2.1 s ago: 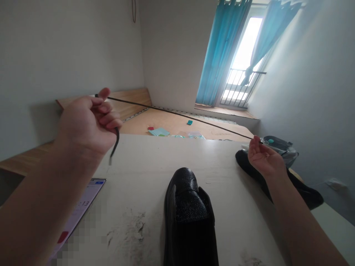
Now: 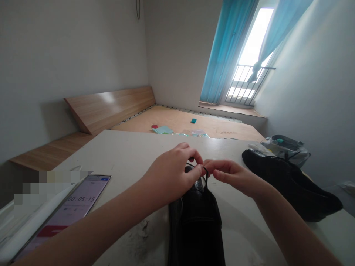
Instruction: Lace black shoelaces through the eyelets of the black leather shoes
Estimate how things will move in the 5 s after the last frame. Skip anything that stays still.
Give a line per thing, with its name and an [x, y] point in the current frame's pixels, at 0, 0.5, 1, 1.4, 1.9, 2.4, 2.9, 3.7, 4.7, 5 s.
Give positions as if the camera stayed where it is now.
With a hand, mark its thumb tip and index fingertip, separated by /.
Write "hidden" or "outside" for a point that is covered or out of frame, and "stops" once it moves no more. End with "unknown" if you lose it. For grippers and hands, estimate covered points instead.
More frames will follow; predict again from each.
black shoelace: [206, 176] [196, 110] [177, 176] [182, 164] [187, 164] [161, 175] [187, 168] [176, 182] [183, 179] [188, 179]
black leather shoe: [196, 220] [196, 220] [196, 220] [196, 220] [196, 220] [196, 220] [193, 221] [194, 224] stops
right hand: [210, 171]/[203, 177] [215, 168]/[213, 184] [204, 162]/[200, 177] [184, 179]/[187, 191] [180, 179]/[181, 181] [191, 165]/[186, 171] [184, 179]/[188, 183] [188, 202]/[186, 193] [186, 191]/[181, 194] [185, 185]/[182, 188]

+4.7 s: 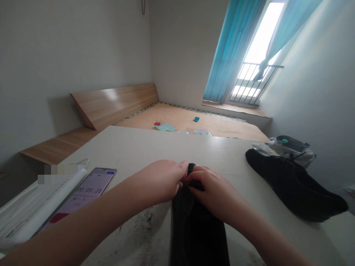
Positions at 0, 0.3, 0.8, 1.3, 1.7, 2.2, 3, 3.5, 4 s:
black shoelace: [187, 174] [193, 175] [213, 182] [206, 174] [204, 176] [205, 174] [221, 188] [233, 192] [217, 158]
black leather shoe: [199, 222] [198, 219] [199, 214] [199, 214] [199, 214] [199, 214] [199, 214] [199, 217] [200, 217]
left hand: [179, 183]/[183, 184] [184, 178]/[189, 175] [216, 175]/[206, 183] [205, 164]/[200, 172] [204, 158]/[206, 166] [210, 161]/[220, 166] [218, 155]/[228, 146] [206, 201]/[210, 170] [211, 209]/[209, 188]
right hand: [190, 187]/[186, 189] [190, 180]/[187, 183] [209, 161]/[216, 174] [202, 161]/[202, 170] [202, 160]/[196, 170] [208, 161]/[197, 178] [249, 152]/[250, 173] [253, 171]/[256, 192] [210, 129]/[222, 148]

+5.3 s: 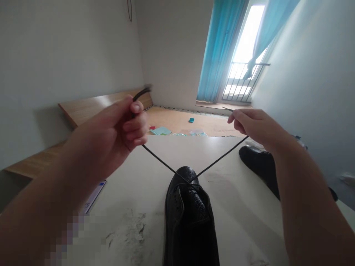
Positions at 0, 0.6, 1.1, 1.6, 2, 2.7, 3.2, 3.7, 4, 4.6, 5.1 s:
black shoelace: [191, 183] [191, 185] [192, 186] [190, 186] [189, 186] [189, 185] [192, 187] [193, 188] [193, 186] [204, 193] hidden
left hand: [134, 100]/[134, 114] [173, 183]/[161, 195] [180, 188]/[171, 201] [168, 190]/[159, 204] [169, 190]/[161, 201] [173, 195]/[171, 196] [190, 192]/[177, 202] [172, 202]/[173, 211] [174, 198]/[174, 207] [192, 174]/[195, 183] unknown
right hand: [233, 114]/[229, 125] [208, 196]/[208, 205] [210, 203]/[215, 214] [215, 209]/[226, 218] [203, 199]/[212, 209] [205, 199]/[203, 197] [202, 192]/[197, 195] [211, 203]/[205, 209] [206, 200]/[203, 211] [201, 180]/[202, 188] unknown

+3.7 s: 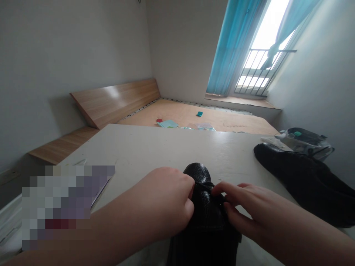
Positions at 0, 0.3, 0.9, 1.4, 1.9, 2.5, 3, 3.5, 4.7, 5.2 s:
black shoelace: [206, 188] [206, 185] [224, 197] hidden hidden hidden [221, 190] [224, 195] [238, 214] [211, 184]
black leather shoe: [206, 219] [204, 219] [206, 225] [206, 225] [206, 225] [206, 225] [201, 224] [200, 224] [199, 234] [198, 235]
left hand: [183, 201]/[184, 211] [185, 196]/[185, 207] [210, 174]/[212, 185] unknown
right hand: [227, 206]/[219, 212] [221, 203]/[218, 214] [220, 181]/[220, 190] unknown

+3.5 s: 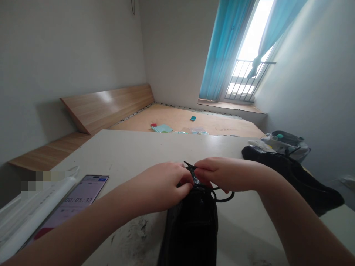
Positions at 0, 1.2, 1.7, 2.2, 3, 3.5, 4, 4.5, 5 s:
black shoelace: [212, 192] [218, 203] [197, 180] [194, 183] [237, 170] [227, 154] [194, 186] stops
black leather shoe: [191, 219] [191, 229] [191, 231] [192, 231] [190, 227] [192, 230] [191, 215] stops
left hand: [191, 186]/[195, 192] [207, 227]/[204, 193] [206, 223]/[208, 198] [206, 226]/[203, 192] [214, 216]/[202, 185] [223, 181]/[219, 196] [158, 107]/[154, 129] [168, 194]/[162, 208] [169, 196]/[153, 208]
right hand: [200, 173]/[207, 186] [196, 173]/[214, 191] [178, 147]/[185, 164] [203, 164]/[190, 177] [281, 86]/[275, 127] [241, 95]/[233, 115] [222, 150]/[212, 158] [221, 211]/[222, 225] [218, 209]/[225, 227]

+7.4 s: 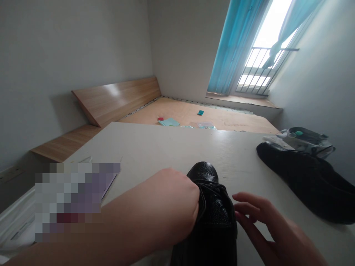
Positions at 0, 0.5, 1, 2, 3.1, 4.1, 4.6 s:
black shoelace: [213, 188] [224, 200] [220, 197] [246, 181] [236, 147] [211, 146] [216, 160]
black leather shoe: [210, 216] [221, 225] [218, 225] hidden [207, 237] [207, 214] [206, 214]
left hand: [197, 201]/[185, 218] [199, 210]/[205, 202] [203, 217]/[201, 218] [257, 155]/[255, 161] [226, 242]/[214, 220] [212, 171]/[200, 178] [201, 159]/[207, 160]
right hand: [239, 214]/[230, 201] [234, 222]/[218, 197] [235, 214]/[226, 214] unknown

